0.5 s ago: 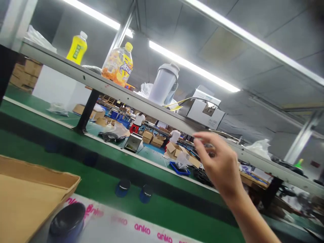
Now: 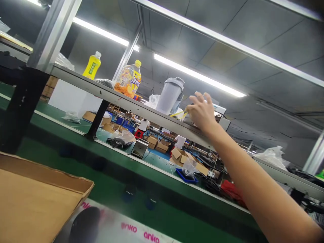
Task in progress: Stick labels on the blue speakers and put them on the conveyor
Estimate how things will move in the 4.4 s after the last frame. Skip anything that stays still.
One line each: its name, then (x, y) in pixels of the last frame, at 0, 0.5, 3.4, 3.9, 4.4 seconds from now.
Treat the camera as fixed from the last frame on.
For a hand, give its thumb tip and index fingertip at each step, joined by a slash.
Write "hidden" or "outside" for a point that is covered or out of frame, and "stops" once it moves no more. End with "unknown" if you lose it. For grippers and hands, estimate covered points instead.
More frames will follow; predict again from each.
yellow label sheet: (179, 113) outside hidden hidden hidden
blue speaker with black top: (130, 193) (130, 193) (130, 193) (113, 186) outside
right hand: (188, 108)/(187, 109) outside (138, 200)/(140, 188) (112, 189)/(117, 181) outside

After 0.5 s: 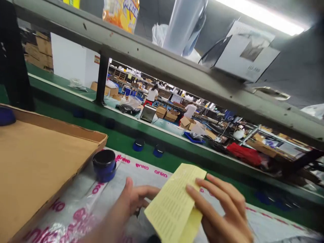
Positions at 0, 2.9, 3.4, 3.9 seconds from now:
blue speaker with black top: (138, 144) (138, 144) (124, 139) (115, 194)
right hand: (205, 195)/(189, 189) (147, 149)/(148, 140) (124, 142)/(128, 136) (120, 192)/(120, 180)

